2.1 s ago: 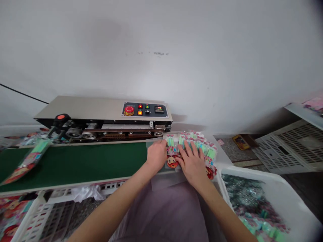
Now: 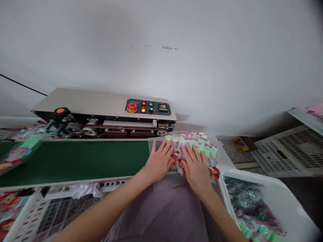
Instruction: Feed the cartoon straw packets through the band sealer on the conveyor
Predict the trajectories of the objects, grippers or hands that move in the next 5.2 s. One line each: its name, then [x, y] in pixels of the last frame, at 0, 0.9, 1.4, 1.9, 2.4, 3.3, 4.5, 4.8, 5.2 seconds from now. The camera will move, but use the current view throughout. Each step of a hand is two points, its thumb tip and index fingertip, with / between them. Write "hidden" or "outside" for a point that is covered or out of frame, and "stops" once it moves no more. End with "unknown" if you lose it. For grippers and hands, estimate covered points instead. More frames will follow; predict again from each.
cartoon straw packet: [170, 151] [82, 155] [82, 155] hidden hidden hidden hidden hidden hidden
cartoon straw packet: hidden [157, 152] [101, 155] [101, 155] hidden hidden hidden hidden hidden
cartoon straw packet: hidden [170, 149] [169, 150] [131, 153] [131, 153] hidden hidden hidden hidden
cartoon straw packet: hidden hidden hidden [176, 156] [175, 152] [168, 152] [26, 158] hidden hidden
cartoon straw packet: hidden hidden hidden hidden hidden hidden [178, 155] [173, 153] [164, 150]
left hand: [175, 159]/[176, 147] [164, 157]/[161, 145] [176, 164]/[176, 149] [169, 156]/[170, 146] [169, 155]/[173, 147] [169, 158]/[172, 146] [180, 159]/[181, 145] [179, 160]/[180, 147] [169, 157]/[169, 146]
right hand: [183, 159]/[181, 147] [170, 156]/[169, 145] [185, 154]/[186, 142] [179, 153]/[180, 142] [179, 158]/[178, 146] [176, 155]/[175, 144] [182, 153]/[180, 143] [186, 155]/[179, 144] [187, 156]/[178, 144]

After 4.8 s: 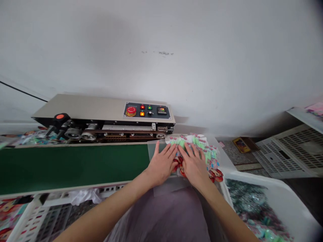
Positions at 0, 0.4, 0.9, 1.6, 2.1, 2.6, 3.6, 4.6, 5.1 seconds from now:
cartoon straw packet: [173, 156] [163, 153] [113, 157] [113, 157] hidden hidden hidden hidden hidden
cartoon straw packet: hidden [175, 156] [173, 155] [163, 153] [111, 158] [111, 158] hidden hidden hidden
cartoon straw packet: hidden hidden hidden [175, 156] [169, 154] [170, 156] [91, 160] hidden hidden
cartoon straw packet: hidden hidden hidden hidden [178, 158] [178, 158] [169, 156] [77, 159] [77, 159]
cartoon straw packet: hidden hidden hidden hidden hidden hidden hidden [163, 156] [112, 160]
left hand: [179, 163]/[180, 149] [169, 160]/[169, 148] [171, 164]/[172, 152] [166, 161]/[165, 147] [176, 165]/[175, 150] [176, 168]/[176, 152] [174, 163]/[173, 149] [167, 161]/[166, 148] [172, 161]/[173, 149]
right hand: [186, 158]/[179, 146] [187, 159]/[178, 146] [178, 158]/[177, 147] [178, 156]/[175, 146] [181, 160]/[181, 149] [181, 159]/[181, 148] [178, 157]/[179, 147] [172, 157]/[171, 146] [178, 160]/[177, 150]

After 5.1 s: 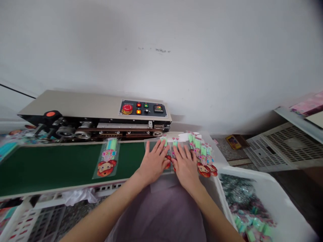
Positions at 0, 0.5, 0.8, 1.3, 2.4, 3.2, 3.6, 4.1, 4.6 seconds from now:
cartoon straw packet: [165, 153] [118, 156] [118, 156] [118, 156] hidden hidden hidden hidden hidden
cartoon straw packet: [175, 152] [170, 152] [162, 153] [110, 157] hidden hidden hidden hidden hidden
cartoon straw packet: hidden hidden hidden [185, 148] [175, 155] [120, 155] [120, 155] hidden hidden
cartoon straw packet: hidden hidden hidden hidden [185, 156] [169, 152] [148, 153] [91, 158] [91, 158]
cartoon straw packet: hidden hidden hidden hidden hidden hidden [169, 150] [166, 151] [123, 155]
cartoon straw packet: hidden hidden hidden hidden hidden hidden [183, 149] [176, 151] [168, 151]
left hand: [168, 159]/[169, 147] [179, 161]/[176, 148] [167, 160]/[167, 147] [179, 157]/[180, 148] [178, 160]/[179, 148] [177, 160]/[176, 148] [160, 155]/[158, 144] [173, 163]/[173, 149] [174, 160]/[175, 149]
right hand: [174, 158]/[173, 147] [194, 154]/[195, 145] [181, 158]/[184, 146] [191, 154]/[195, 146] [187, 160]/[184, 150] [181, 157]/[181, 147] [164, 153]/[167, 143] [177, 157]/[176, 146] [184, 155]/[184, 146]

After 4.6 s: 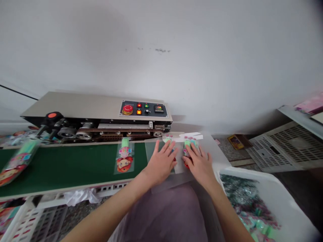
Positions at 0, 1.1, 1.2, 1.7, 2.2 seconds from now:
cartoon straw packet: [169, 151] [68, 161] [68, 161] hidden hidden
cartoon straw packet: [187, 152] [166, 152] [160, 152] [112, 157] [112, 157]
cartoon straw packet: hidden [172, 154] [169, 155] [164, 153] [122, 156]
cartoon straw packet: hidden [184, 147] [183, 148] [177, 150] [163, 152]
left hand: [175, 160]/[176, 149] [170, 162]/[172, 149] [167, 161]/[167, 148] [167, 160]/[169, 149] [147, 218]/[158, 203]
right hand: [186, 156]/[185, 146] [174, 157]/[176, 146] [173, 157]/[175, 146] [176, 157]/[176, 146] [161, 157]/[161, 145]

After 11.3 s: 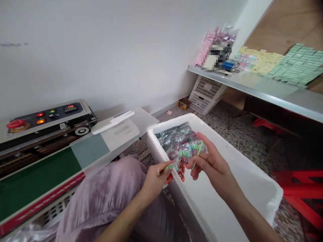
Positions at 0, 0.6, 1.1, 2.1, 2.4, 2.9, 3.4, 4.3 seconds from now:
cartoon straw packet: [171, 171] [171, 180] [171, 184] [151, 171] [108, 143] [100, 142] [104, 144] [87, 138]
green straw: [197, 155] [182, 158] [182, 163] hidden hidden hidden hidden hidden
left hand: [175, 169]/[176, 165] [179, 177]/[176, 184] [181, 182]/[183, 182] [156, 158]/[159, 163] [104, 139]/[101, 129] [110, 144]/[111, 135] [102, 141]/[99, 134] [85, 134]/[88, 136]
right hand: [196, 155]/[196, 137] [183, 156]/[183, 150] [183, 153]/[184, 152] [152, 146]/[156, 153] [107, 129]/[109, 133] [140, 130]/[140, 131] [120, 132]/[119, 133] [89, 121]/[92, 124]

